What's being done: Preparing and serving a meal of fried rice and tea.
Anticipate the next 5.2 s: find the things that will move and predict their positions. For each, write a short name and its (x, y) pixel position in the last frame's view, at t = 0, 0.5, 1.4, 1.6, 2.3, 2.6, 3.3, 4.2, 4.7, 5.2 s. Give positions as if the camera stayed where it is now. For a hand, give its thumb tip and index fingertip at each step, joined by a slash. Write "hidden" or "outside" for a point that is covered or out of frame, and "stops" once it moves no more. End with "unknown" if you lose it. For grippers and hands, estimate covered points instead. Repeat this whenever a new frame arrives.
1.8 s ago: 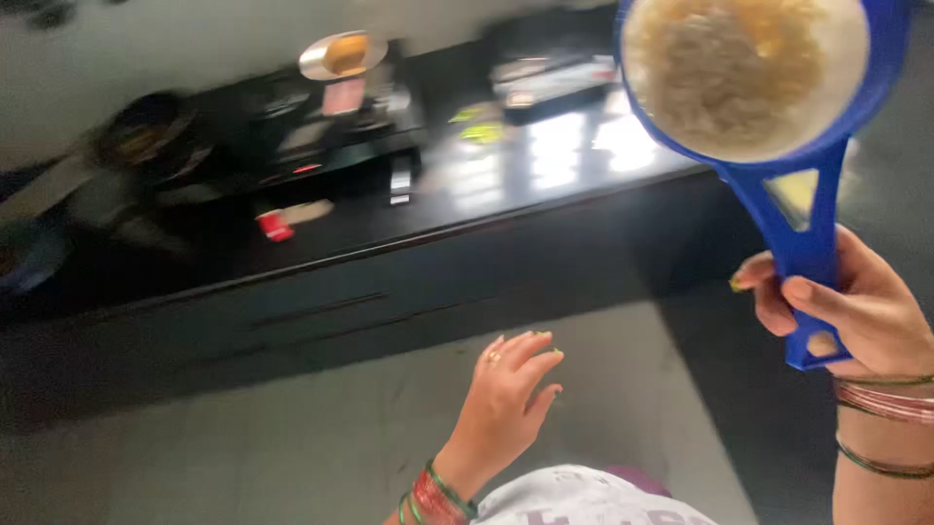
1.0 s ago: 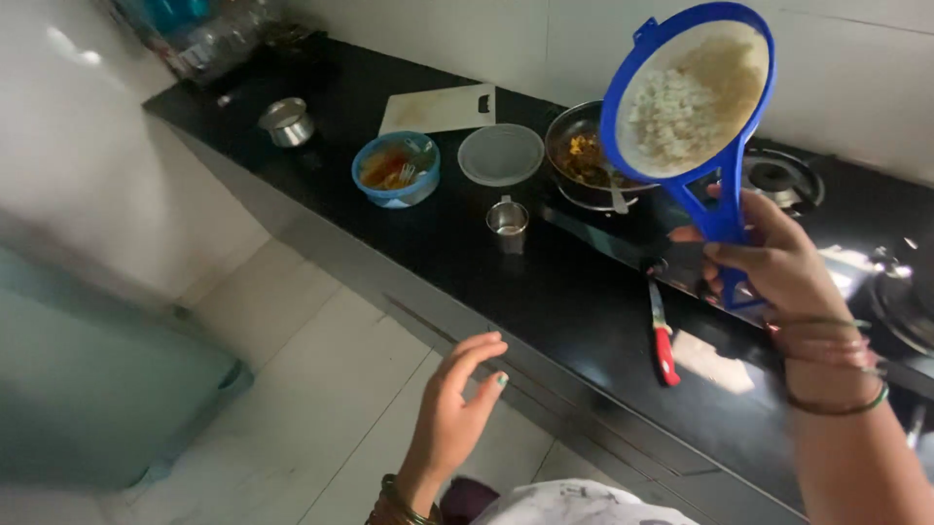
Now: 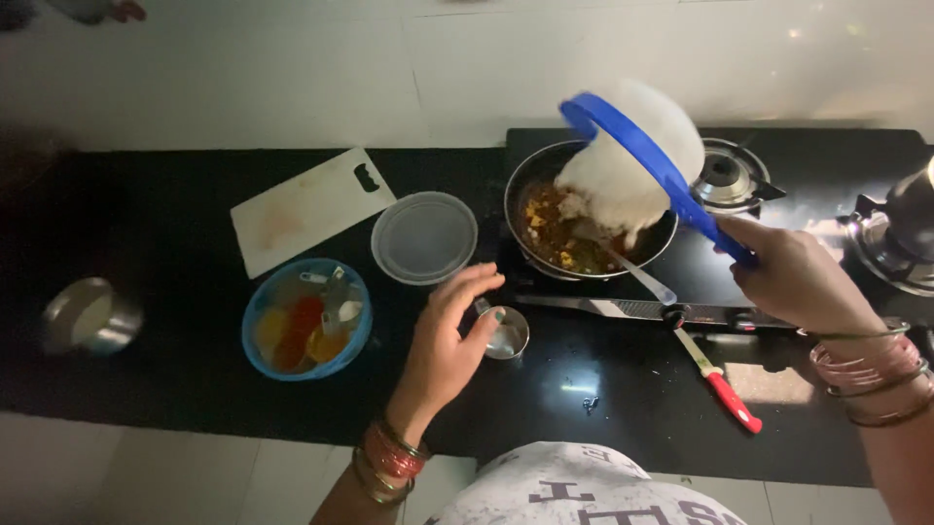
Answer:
blue plastic strainer: (642, 157) (614, 159) (605, 165) (622, 161) outside hidden hidden outside hidden hidden
left hand: (494, 315)/(497, 277) (537, 175)/(513, 119) (570, 161)/(517, 95) (596, 194)/(569, 120) (701, 459)/(716, 424) outside unknown
right hand: (735, 266)/(710, 218) (725, 268)/(691, 223) (716, 288)/(690, 241) (721, 289)/(700, 246) outside outside unknown

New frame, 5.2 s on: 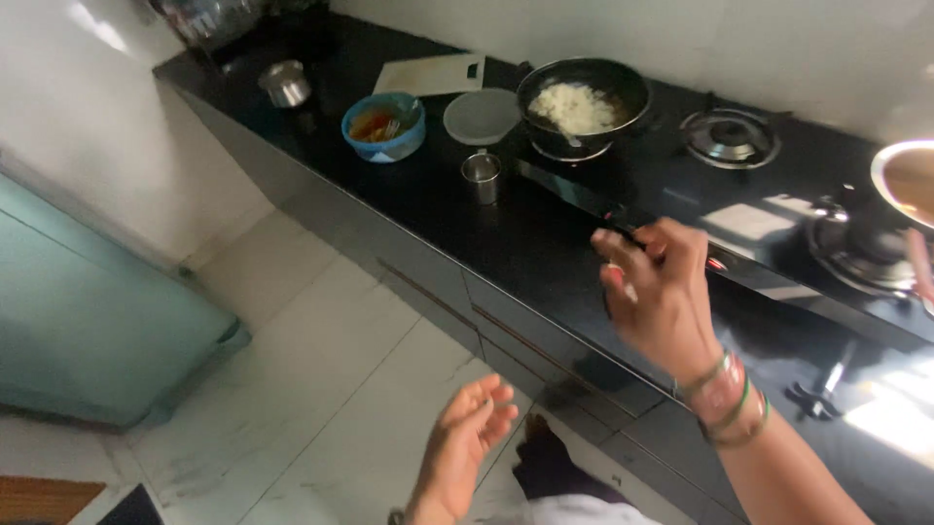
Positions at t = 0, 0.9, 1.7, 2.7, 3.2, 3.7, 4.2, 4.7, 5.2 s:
metal spoon: (566, 133) (581, 107) (596, 99) (609, 103) (598, 86) (627, 89) (647, 148) (623, 111) (618, 111)
left hand: (484, 405)/(495, 383) (532, 79)/(532, 71) (553, 91)/(543, 101) (552, 93)/(541, 106) (553, 96)/(544, 105) (552, 100)/(543, 109) (554, 90)/(545, 101) stops
right hand: (607, 276)/(599, 236) (614, 103)/(616, 109) (620, 103)/(621, 115) (627, 106)/(632, 108) (603, 93)/(613, 77) (645, 99)/(646, 96) (678, 151)/(671, 155) (641, 113)/(644, 119) (640, 101)/(655, 119)

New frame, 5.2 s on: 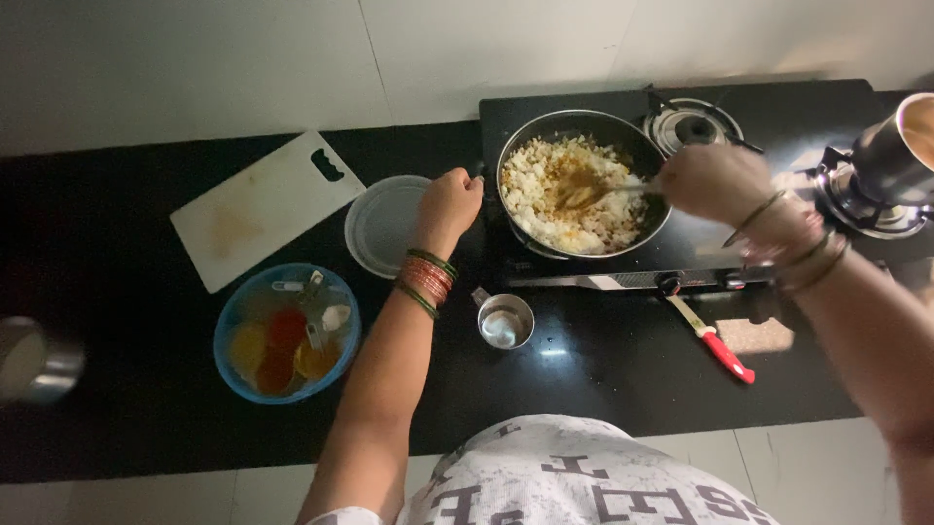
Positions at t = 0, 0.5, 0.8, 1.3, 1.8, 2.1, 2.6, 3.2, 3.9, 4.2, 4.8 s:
metal spoon: (606, 191) (590, 134) (605, 184) (605, 172) (603, 151) (600, 194) (602, 169) (592, 162) (651, 166) (601, 199) (578, 230)
right hand: (647, 180)/(671, 194) (639, 144)/(649, 154) (668, 181)/(640, 178) (647, 192)/(659, 194) (651, 166)/(649, 173) (661, 195)/(647, 199) (645, 196)/(654, 196) (640, 193)/(642, 191) (698, 171)/(710, 186) (641, 200)/(629, 201) (638, 225)/(631, 232)

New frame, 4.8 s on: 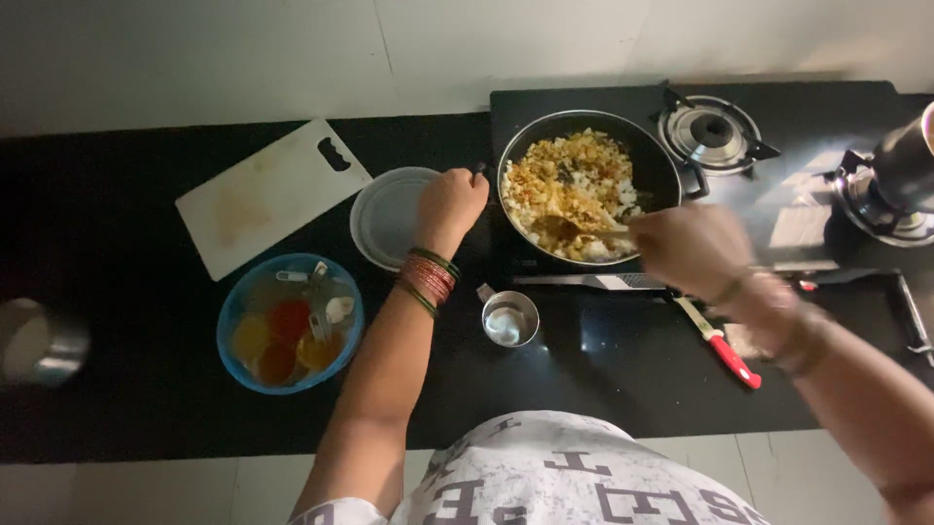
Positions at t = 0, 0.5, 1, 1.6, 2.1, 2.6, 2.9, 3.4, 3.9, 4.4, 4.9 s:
metal spoon: (584, 229) (581, 168) (604, 185) (612, 155) (660, 195) (668, 208) (623, 187) (582, 204) (563, 198) (583, 233) (607, 200)
left hand: (482, 174)/(470, 194) (482, 176)/(467, 196) (477, 175)/(465, 194) (480, 180)/(467, 197) (482, 175)/(470, 192) (481, 176)/(471, 196) (482, 181)/(469, 202) (481, 181)/(470, 198) (484, 189)/(469, 215) (478, 185)/(466, 204) (478, 185)/(465, 204)
right hand: (645, 229)/(637, 235) (643, 175)/(616, 174) (665, 194)/(648, 198) (649, 180)/(646, 178) (696, 189)/(693, 198) (709, 211)/(707, 204) (637, 191)/(640, 200) (637, 213)/(634, 219) (575, 199)/(577, 198) (644, 232)/(621, 232) (656, 197)/(640, 192)

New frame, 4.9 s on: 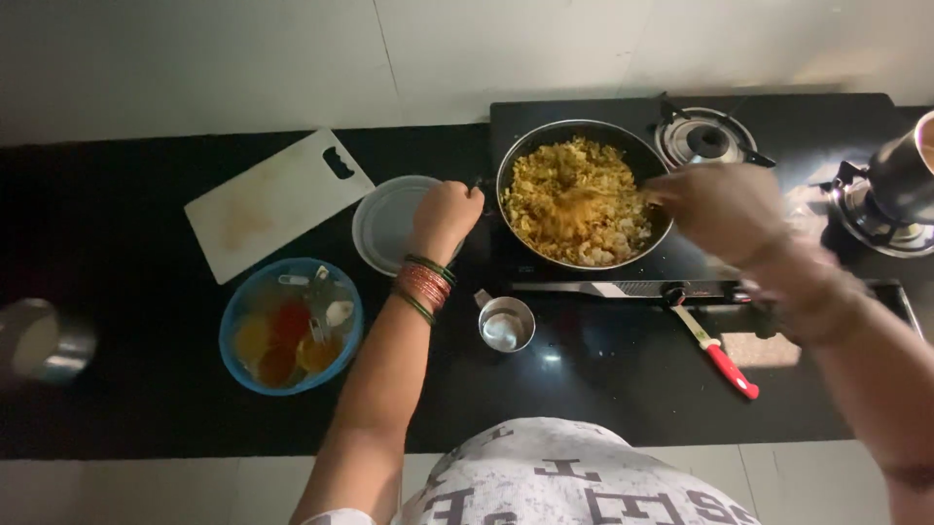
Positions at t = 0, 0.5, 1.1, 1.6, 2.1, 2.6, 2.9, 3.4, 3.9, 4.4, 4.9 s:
metal spoon: (606, 200) (617, 159) (608, 153) (593, 158) (606, 177) (632, 180) (623, 222) (604, 195) (591, 143) (603, 215) (598, 181)
right hand: (655, 196)/(639, 192) (667, 168)/(653, 171) (666, 164)/(654, 172) (644, 174)/(627, 164) (655, 206)/(643, 199) (687, 189)/(686, 197) (649, 216)/(644, 223) (649, 199)/(638, 211) (632, 145)/(636, 153) (661, 216)/(645, 216) (634, 195)/(633, 199)

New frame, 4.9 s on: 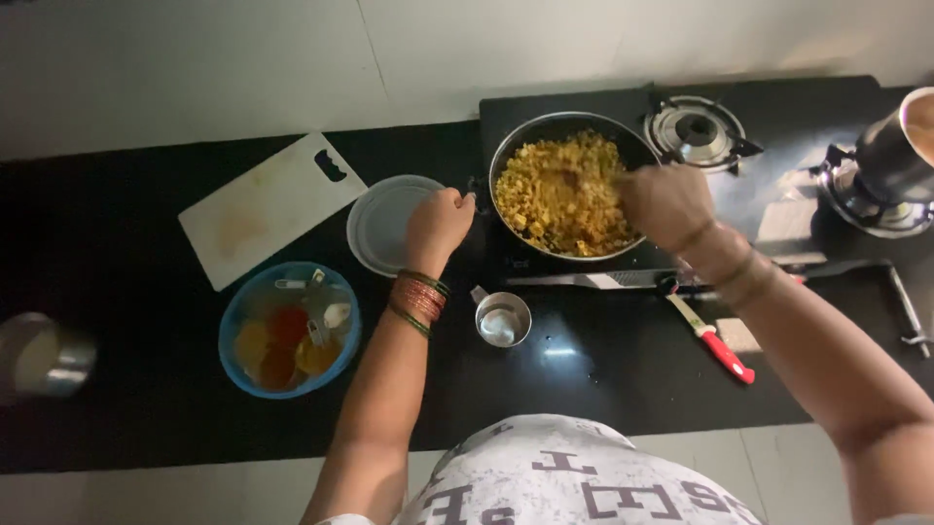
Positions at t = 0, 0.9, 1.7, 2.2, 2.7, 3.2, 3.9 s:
metal spoon: (591, 179) (577, 210) (590, 167) (605, 149) (646, 199) (576, 131) (576, 188)
right hand: (627, 192)/(626, 196) (624, 220)/(617, 222) (641, 168)/(628, 171) (660, 167)/(644, 168) (683, 180)/(666, 184) (625, 143)/(622, 149) (627, 199)/(626, 200)

